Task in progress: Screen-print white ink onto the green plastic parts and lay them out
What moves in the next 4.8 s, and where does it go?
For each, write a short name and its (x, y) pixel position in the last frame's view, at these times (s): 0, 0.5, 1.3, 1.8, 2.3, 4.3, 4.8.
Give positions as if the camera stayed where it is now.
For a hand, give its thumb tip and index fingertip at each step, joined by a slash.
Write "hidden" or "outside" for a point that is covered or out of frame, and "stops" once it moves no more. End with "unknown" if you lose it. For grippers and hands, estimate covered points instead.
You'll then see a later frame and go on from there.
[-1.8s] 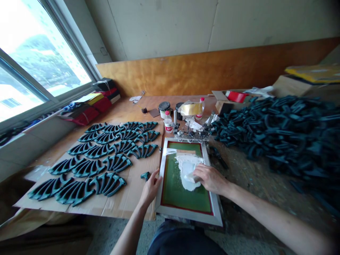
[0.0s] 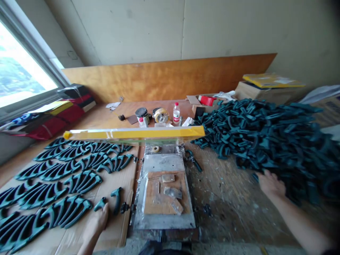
screen-printing frame with green mesh: (146, 137) (146, 137) (157, 190) (158, 190) (151, 189) (147, 144) (157, 190)
ink-covered squeegee: hidden hidden (151, 166) (146, 190) (155, 155) (158, 130) (156, 166)
green plastic handle part: (127, 197) (106, 204) stops
green plastic handle part: (259, 177) (181, 180) hidden hidden hidden hidden (98, 211)
right hand: (261, 173)/(255, 176) (187, 182)/(180, 177) (164, 169)/(163, 165) (169, 190)/(163, 192) (171, 149)/(170, 140) (170, 188)/(163, 185) (166, 168)/(164, 163)

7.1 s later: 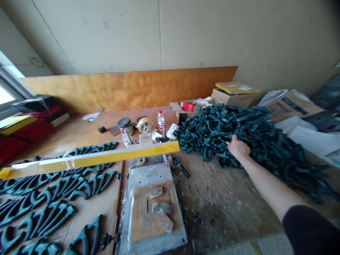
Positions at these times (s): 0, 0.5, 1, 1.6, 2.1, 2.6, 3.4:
screen-printing frame with green mesh: (120, 157) (120, 157) (130, 212) (142, 209) (141, 210) (124, 182) (117, 159)
ink-covered squeegee: (146, 140) (146, 140) (146, 140) (147, 216) (149, 206) (145, 145) (145, 145)
green plastic handle part: (229, 141) (160, 188) hidden hidden hidden (138, 213) outside
left hand: (110, 225)/(120, 220) (76, 196)/(90, 191) (86, 203)/(101, 199) (113, 217)/(115, 208) (113, 216)/(115, 207) (69, 178)/(91, 176) outside
right hand: (229, 141)/(233, 139) (178, 187)/(169, 179) (174, 177)/(171, 173) (158, 208)/(154, 214) (153, 209)/(149, 208) unknown

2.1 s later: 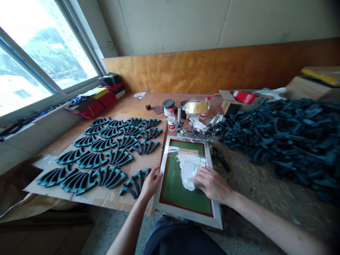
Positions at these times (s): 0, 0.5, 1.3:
screen-printing frame with green mesh: (187, 178) (204, 147) (200, 127)
ink-covered squeegee: (195, 177) (198, 127) (198, 127)
green plastic handle part: hidden (197, 176) (123, 195)
left hand: (161, 173)/(160, 168) (151, 134)/(159, 138) (132, 189)/(138, 194)

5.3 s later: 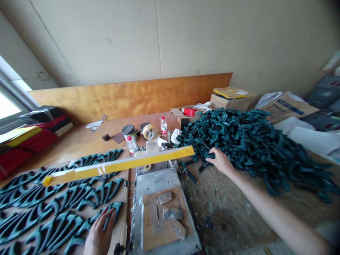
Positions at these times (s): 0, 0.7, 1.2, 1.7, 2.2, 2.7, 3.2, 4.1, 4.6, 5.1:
screen-printing frame with green mesh: (135, 164) (135, 164) (145, 182) (157, 216) (157, 214) (156, 216) (145, 186) (142, 161) (142, 161) (154, 214)
ink-covered squeegee: (152, 147) (152, 147) (152, 147) (155, 187) (155, 231) (156, 215) (149, 153) stops
green plastic handle part: (209, 159) (162, 208) (163, 206) hidden hidden hidden (166, 208) (128, 240) outside outside
green plastic handle part: hidden hidden hidden hidden hidden hidden hidden (204, 169) (167, 207) hidden
left hand: (114, 217)/(114, 213) (89, 178)/(96, 175) (83, 191)/(98, 195) (126, 234)/(124, 220) (125, 234)/(125, 223) (124, 234)/(125, 223) (82, 193)/(103, 186) unknown
right hand: (208, 159)/(208, 155) (163, 208)/(155, 209) (166, 211)/(161, 201) (160, 190)/(158, 184) (168, 221)/(166, 229) (163, 214)/(162, 214) (175, 179)/(178, 180) (204, 166)/(198, 167) (173, 204)/(163, 203) (180, 181)/(178, 180)

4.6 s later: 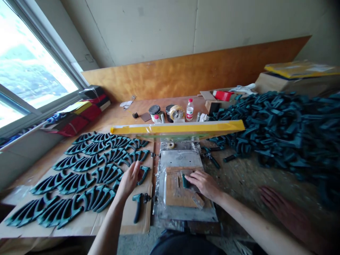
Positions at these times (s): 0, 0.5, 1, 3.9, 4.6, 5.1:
screen-printing frame with green mesh: (178, 132) (181, 180) (180, 183) stops
ink-covered squeegee: (180, 129) (180, 129) (178, 185) (182, 149) (184, 192) (179, 175)
green plastic handle part: (189, 181) hidden hidden hidden (123, 206) (123, 206)
left hand: (139, 163)/(143, 163) (141, 172)/(147, 171) (152, 186)/(151, 179) (140, 175)/(147, 174) (152, 189)/(152, 182) (151, 188)/(151, 181)
right hand: (195, 179)/(185, 176) (205, 162)/(202, 161) (191, 182)/(187, 186) unknown

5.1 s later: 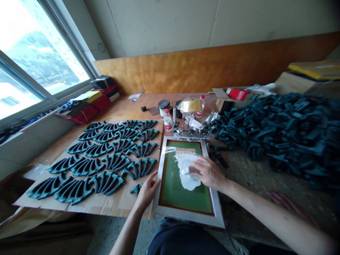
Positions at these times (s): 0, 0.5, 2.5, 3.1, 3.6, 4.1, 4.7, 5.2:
screen-printing frame with green mesh: (186, 178) (197, 143) (191, 174) (186, 177) (187, 179) (203, 140) (195, 125) (195, 125)
ink-covered squeegee: (190, 169) (193, 128) (193, 128) (192, 183) (190, 169) (193, 123) stops
green plastic handle part: hidden hidden hidden hidden hidden (195, 176) (163, 186) hidden
left hand: (159, 179)/(158, 172) (148, 136)/(153, 137) (152, 159)/(158, 160) (160, 175)/(159, 170) (160, 174)/(158, 168) (145, 131)/(156, 136) (165, 184)/(170, 187) unknown
right hand: (192, 173)/(188, 170) (207, 162)/(210, 164) (214, 160)/(210, 157) (200, 182)/(197, 186) (193, 173)/(188, 169) (206, 163)/(210, 163) (188, 177)/(188, 177) (248, 154)/(246, 154)

